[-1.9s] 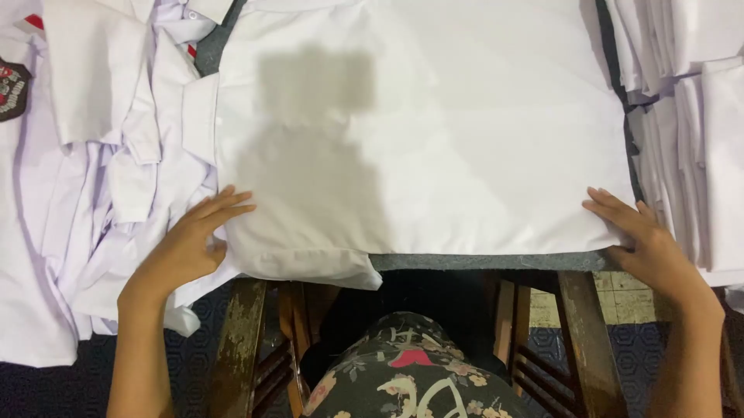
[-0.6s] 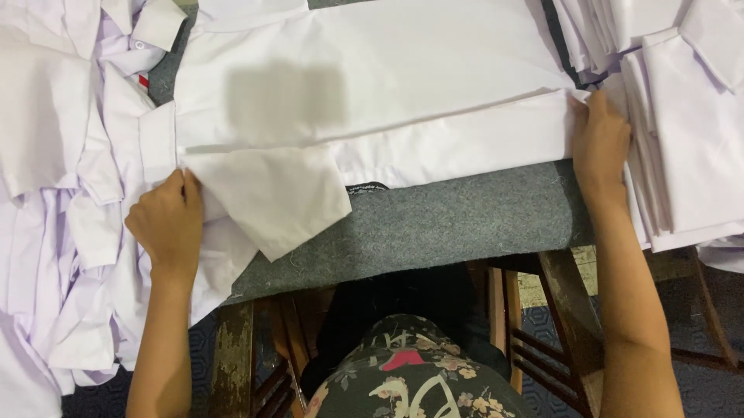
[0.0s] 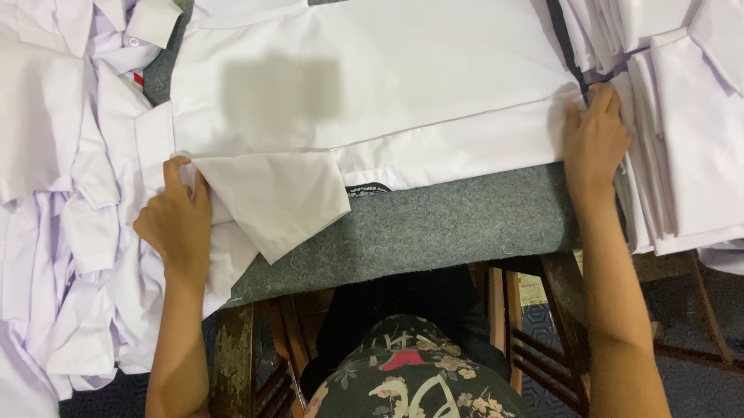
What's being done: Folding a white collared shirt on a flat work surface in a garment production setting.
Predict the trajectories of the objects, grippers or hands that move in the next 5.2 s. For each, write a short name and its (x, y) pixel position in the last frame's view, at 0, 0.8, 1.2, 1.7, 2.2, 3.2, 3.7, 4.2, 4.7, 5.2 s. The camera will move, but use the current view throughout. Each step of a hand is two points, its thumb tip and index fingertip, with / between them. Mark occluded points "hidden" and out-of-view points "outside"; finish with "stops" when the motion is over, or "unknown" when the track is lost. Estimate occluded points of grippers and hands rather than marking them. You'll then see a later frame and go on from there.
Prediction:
left hand: (192, 175)/(183, 168) (211, 173)/(190, 170) (208, 172)/(187, 173) (205, 175)/(184, 175) (199, 174)/(178, 176) (307, 185)/(303, 150) (310, 186)/(305, 152) (317, 185)/(313, 152) (381, 178)/(367, 139) (383, 175)/(368, 136)
right hand: (572, 106)/(594, 93) (316, 90)/(322, 65) (243, 162)/(227, 159) (248, 133)/(230, 109) (278, 81)/(269, 54) (347, 201)/(331, 168) (403, 173)/(393, 143) (511, 133)/(517, 103) (389, 169)/(373, 147) (434, 135)/(424, 152)

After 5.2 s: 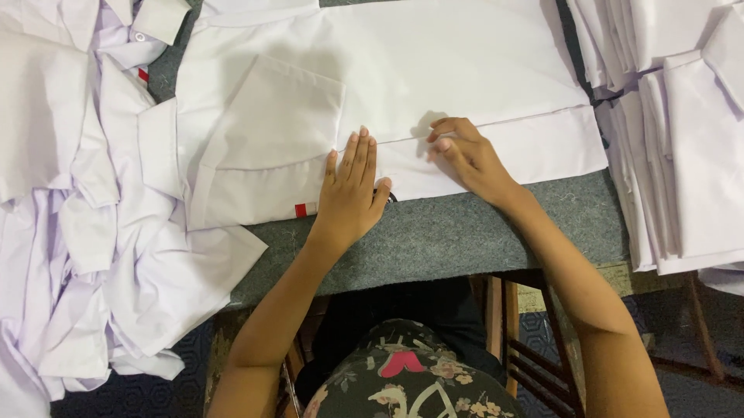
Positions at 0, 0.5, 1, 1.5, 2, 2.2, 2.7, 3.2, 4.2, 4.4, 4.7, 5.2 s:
right hand: (440, 144)/(429, 159) (470, 118)/(432, 141) (449, 141)/(416, 157) (451, 165)/(428, 171) (475, 172)/(463, 199) (440, 193)/(424, 191) (443, 202)/(434, 205) (448, 185)/(438, 154) (529, 148)/(535, 119) (557, 140)/(587, 115) (557, 134)/(561, 138) (505, 177)/(505, 143)

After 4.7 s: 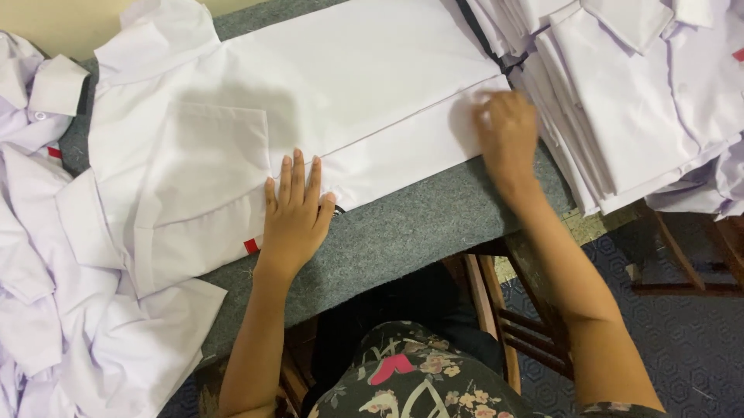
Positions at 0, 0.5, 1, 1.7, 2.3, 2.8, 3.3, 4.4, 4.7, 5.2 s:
left hand: (331, 198)/(317, 161) (331, 197)/(317, 161) (332, 199)/(318, 161) (285, 228)/(274, 191) (190, 269)/(172, 233) (211, 252)/(170, 219) (222, 196)/(192, 165) (220, 197)/(185, 167) (221, 198)/(191, 166) (222, 197)/(193, 166)
right hand: (475, 109)/(480, 112) (438, 162)/(432, 129) (455, 137)/(451, 105) (358, 192)/(339, 159) (402, 154)/(397, 117) (407, 133)/(396, 111) (237, 120)/(251, 94) (266, 54)/(253, 22) (257, 174)/(233, 167) (279, 115)/(270, 100)

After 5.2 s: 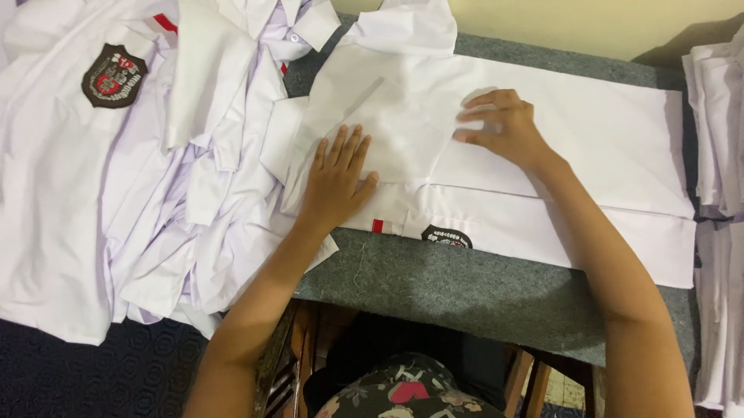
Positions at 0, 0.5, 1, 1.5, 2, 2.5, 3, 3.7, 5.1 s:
white collared shirt: (484, 152) (484, 152) (484, 152) (484, 152) (484, 152) (481, 151) (479, 151) (480, 155) (468, 151)
left hand: (375, 175)/(370, 138) (374, 174)/(368, 136) (375, 174)/(369, 139) (337, 177)/(354, 145) (311, 156)/(328, 161) (299, 133)/(325, 148) (324, 181)/(325, 152) (312, 157)/(329, 137) (328, 164)/(327, 157)
right hand: (459, 137)/(461, 121) (514, 61)/(503, 66) (406, 152)/(389, 144) (448, 107)/(445, 96) (419, 123)/(430, 111) (402, 202)/(374, 198) (386, 240)/(369, 215) (372, 194)/(351, 163) (343, 226)/(320, 220)

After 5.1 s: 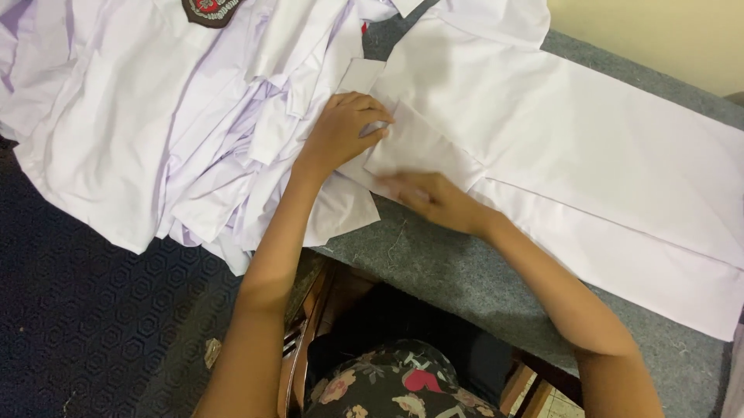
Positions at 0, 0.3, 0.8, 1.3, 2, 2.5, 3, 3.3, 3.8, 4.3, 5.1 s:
left hand: (389, 131)/(389, 124) (389, 133)/(388, 124) (389, 133)/(389, 124) (387, 133)/(392, 123) (426, 149)/(425, 111) (425, 150)/(424, 112) (423, 150)/(424, 110) (424, 151)/(423, 111) (425, 152)/(423, 113) (426, 152)/(426, 112) (534, 240)/(553, 201)
right hand: (395, 193)/(372, 182) (383, 241)/(378, 184) (388, 218)/(386, 168) (394, 212)/(393, 167) (424, 166)/(430, 134) (553, 206)/(552, 175) (686, 237)/(688, 205) (709, 250)/(739, 220) (531, 246)/(532, 212) (680, 279)/(701, 255) (517, 240)/(525, 203)

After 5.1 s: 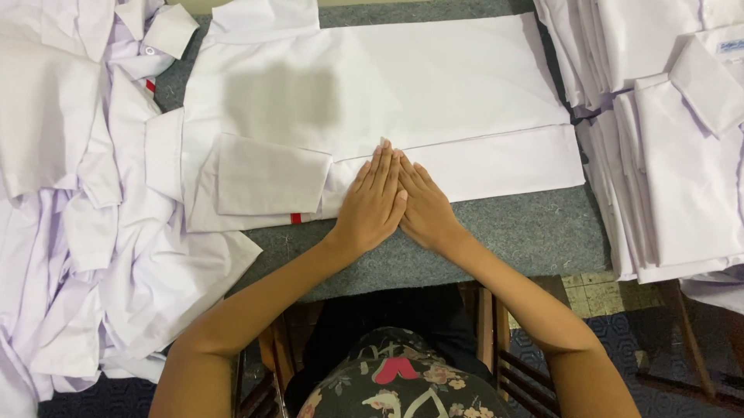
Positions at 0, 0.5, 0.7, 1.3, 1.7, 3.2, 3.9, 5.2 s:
white collared shirt: (374, 117) (374, 117) (374, 117) (374, 117) (374, 117) (374, 117) (376, 124) (379, 174)
left hand: (404, 192)/(398, 153) (389, 195)/(385, 159) (389, 195)/(387, 159) (389, 195)/(386, 159) (388, 196)/(386, 159) (256, 230)/(256, 205) (240, 235)/(246, 221) (222, 289)/(236, 277)
right hand: (393, 200)/(382, 165) (496, 157)/(500, 132) (533, 155)/(542, 129) (395, 203)/(386, 170) (533, 164)/(538, 136) (479, 214)/(472, 191) (548, 193)/(547, 181) (579, 246)/(564, 241)

